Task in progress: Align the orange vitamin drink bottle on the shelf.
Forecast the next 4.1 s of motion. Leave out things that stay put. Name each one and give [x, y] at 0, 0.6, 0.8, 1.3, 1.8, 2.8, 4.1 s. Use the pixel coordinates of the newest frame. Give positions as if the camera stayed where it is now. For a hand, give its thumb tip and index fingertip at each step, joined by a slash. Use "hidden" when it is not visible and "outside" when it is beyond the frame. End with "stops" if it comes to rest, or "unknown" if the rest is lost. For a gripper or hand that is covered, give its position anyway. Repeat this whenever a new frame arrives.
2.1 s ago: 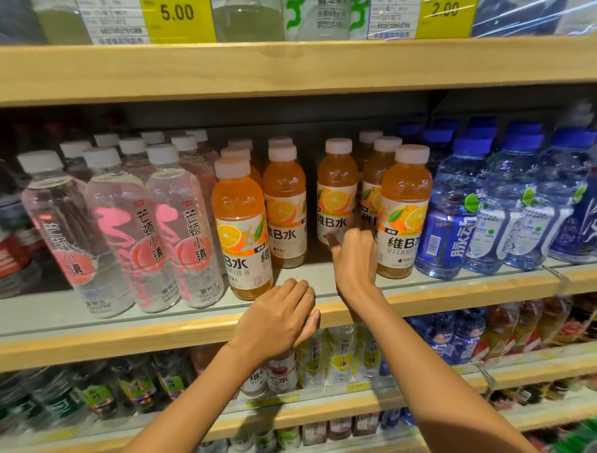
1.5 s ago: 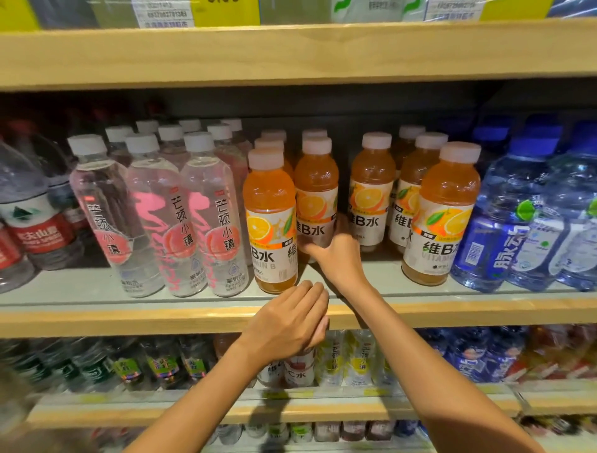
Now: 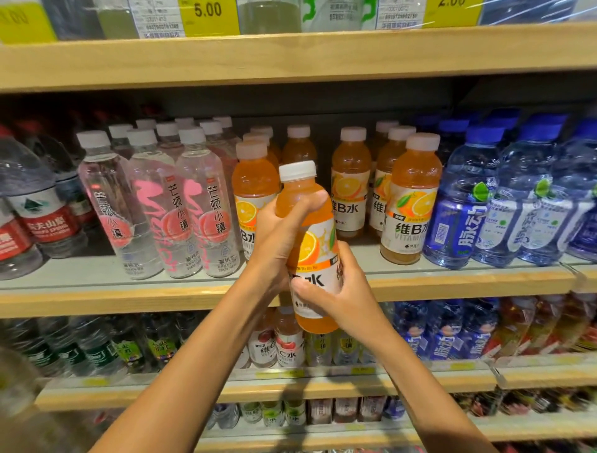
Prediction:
orange vitamin drink bottle: [309, 248] [320, 250] [331, 235] [319, 243] [320, 250] [328, 250] [358, 203]
left hand: [330, 201]/[318, 194] [312, 178]/[353, 186] [307, 176]/[324, 189] [340, 190]/[326, 188] [318, 181]/[346, 181] [338, 196]/[344, 191] [320, 280]/[316, 269]
right hand: [295, 282]/[308, 247] [323, 278]/[282, 282] [319, 274]/[308, 262] [316, 283]/[315, 255] [319, 275]/[286, 269] [343, 271]/[313, 258] [333, 245]/[364, 224]

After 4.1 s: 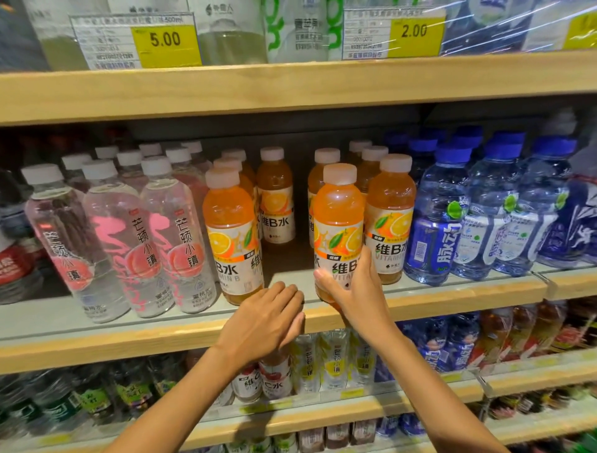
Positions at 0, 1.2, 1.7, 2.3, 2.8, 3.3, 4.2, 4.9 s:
orange vitamin drink bottle: [337, 234] [324, 211] [332, 210] stops
orange vitamin drink bottle: [276, 196] [276, 196] [269, 195] [274, 226] [303, 258] [324, 322] hidden [317, 326]
left hand: [303, 308]/[298, 295] [292, 315]/[288, 296] [292, 318]/[290, 295] [293, 318]/[290, 295] [291, 314]/[287, 292] [279, 259]/[294, 258] [303, 216]/[340, 211] [329, 209]/[305, 203]
right hand: [314, 271]/[345, 246] [328, 250]/[340, 243] [267, 231]/[293, 221] [279, 260]/[305, 253] [285, 275]/[318, 248] [299, 307]/[321, 265] [316, 316]/[260, 318] [295, 310]/[320, 281]

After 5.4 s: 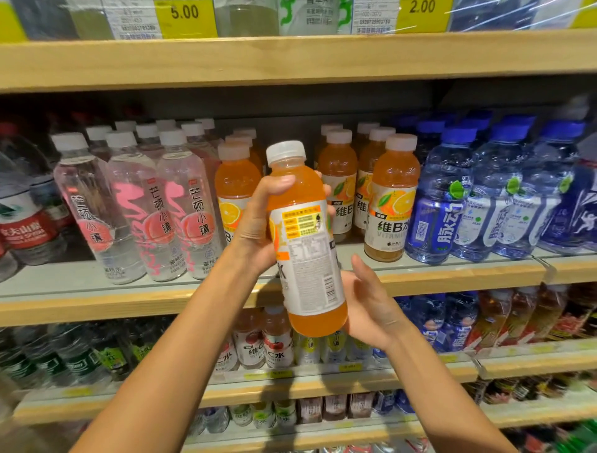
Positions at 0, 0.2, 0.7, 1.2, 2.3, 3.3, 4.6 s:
orange vitamin drink bottle: [304, 240] [303, 253] [309, 246] [304, 252] [352, 213] [345, 202] [340, 204]
orange vitamin drink bottle: [238, 204] [238, 204] [238, 204] [238, 204] [238, 204] [238, 204] [256, 218]
left hand: [306, 185]/[328, 175] [298, 193]/[333, 188] [313, 191]/[302, 184] [316, 197]/[315, 184] [317, 275]/[307, 273] [314, 278]/[306, 273] [237, 297]/[238, 273]
right hand: [339, 255]/[286, 257] [315, 259]/[264, 272] [299, 274]/[307, 258] [321, 271]/[295, 260] [325, 234]/[359, 210] [338, 248]/[364, 229] [244, 239]/[277, 216]

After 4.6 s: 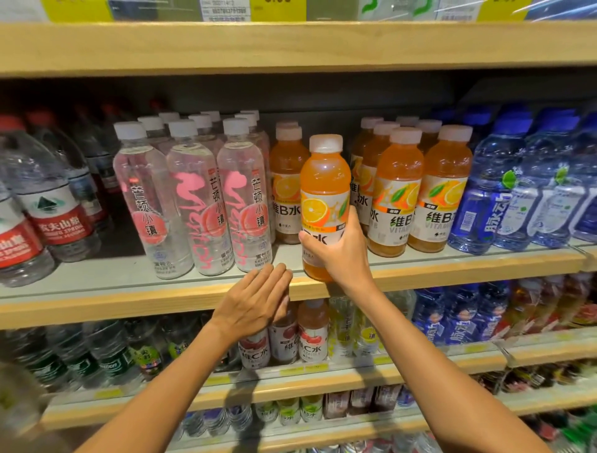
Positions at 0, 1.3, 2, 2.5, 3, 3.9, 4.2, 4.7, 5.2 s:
orange vitamin drink bottle: [326, 207] [341, 265] [354, 250] [337, 243] [339, 261] [337, 233] [346, 239] [340, 234] [339, 199]
left hand: [289, 289]/[286, 266] [346, 195]/[351, 185] [320, 181]/[332, 192] [349, 183]/[337, 184] [322, 190]/[359, 193] [351, 191]/[338, 184] [335, 187]/[355, 175] [320, 183]/[344, 187] [313, 269]/[303, 266]
right hand: [298, 231]/[328, 208] [357, 264]/[293, 276] [337, 269]/[329, 255] [338, 273]/[331, 250] [316, 302]/[296, 274] [310, 282]/[333, 249] [346, 277]/[312, 258] [312, 277]/[314, 241] [312, 233]/[336, 207]

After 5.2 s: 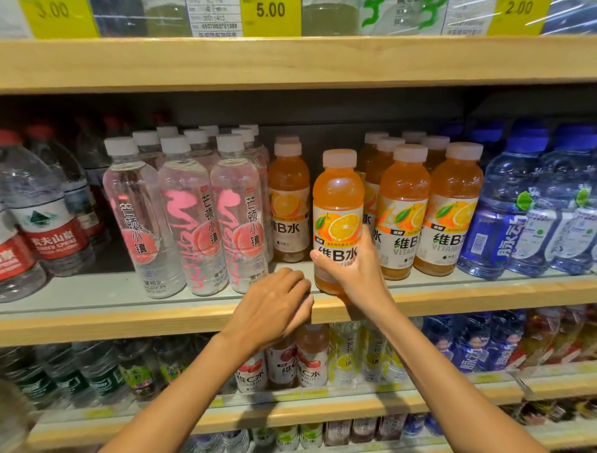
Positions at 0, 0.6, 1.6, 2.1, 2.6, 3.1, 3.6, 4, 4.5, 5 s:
orange vitamin drink bottle: [338, 221] [339, 206] [346, 181] stops
orange vitamin drink bottle: [290, 203] [290, 203] [278, 200] [304, 214] [428, 335] hidden hidden [557, 364] hidden hidden
left hand: [311, 293]/[301, 287] [310, 296]/[301, 286] [306, 297]/[294, 292] [306, 298]/[294, 293] [300, 226]/[322, 238] [366, 225]/[358, 221] [374, 217]/[397, 216] [345, 208]/[350, 217] [376, 230]/[373, 232] [346, 221]/[377, 226]
right hand: [310, 254]/[337, 226] [324, 244]/[351, 232] [272, 238]/[292, 248] [282, 241]/[294, 247] [314, 300]/[330, 264] [338, 324]/[331, 281] [388, 318]/[316, 337] [350, 305]/[343, 293] [400, 307]/[341, 298] [361, 333]/[315, 320]

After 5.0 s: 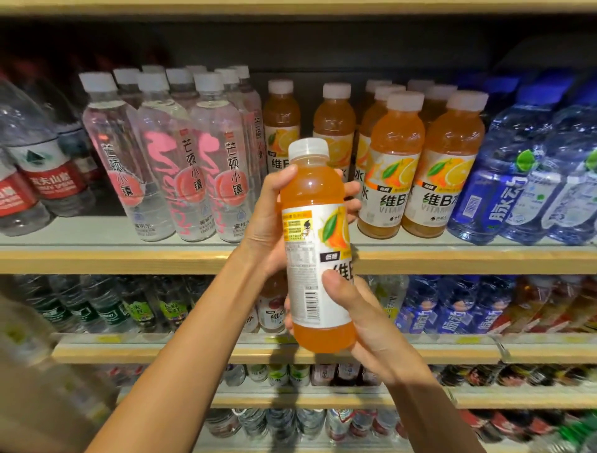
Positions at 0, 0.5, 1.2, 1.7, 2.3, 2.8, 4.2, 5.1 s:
orange vitamin drink bottle: [316, 247] [325, 216] [323, 225] [354, 176] [341, 175] [335, 161] [338, 152] [338, 152]
orange vitamin drink bottle: [282, 133] [282, 133] [282, 133] [282, 133] [282, 133] [282, 133] [283, 138] [279, 152]
left hand: [312, 167]/[352, 178] [356, 158]/[324, 157] [340, 174]/[364, 170] [288, 203]/[296, 203] [294, 249]/[288, 241] [289, 250]/[285, 242] [277, 256]/[275, 237] [277, 254]/[273, 238]
right hand: [317, 277]/[286, 267] [311, 263]/[328, 236] [315, 245]/[299, 221] [318, 200]/[333, 180] [311, 208]/[359, 179] [315, 189]/[343, 183] [274, 173]/[297, 167] [270, 191]/[287, 193]

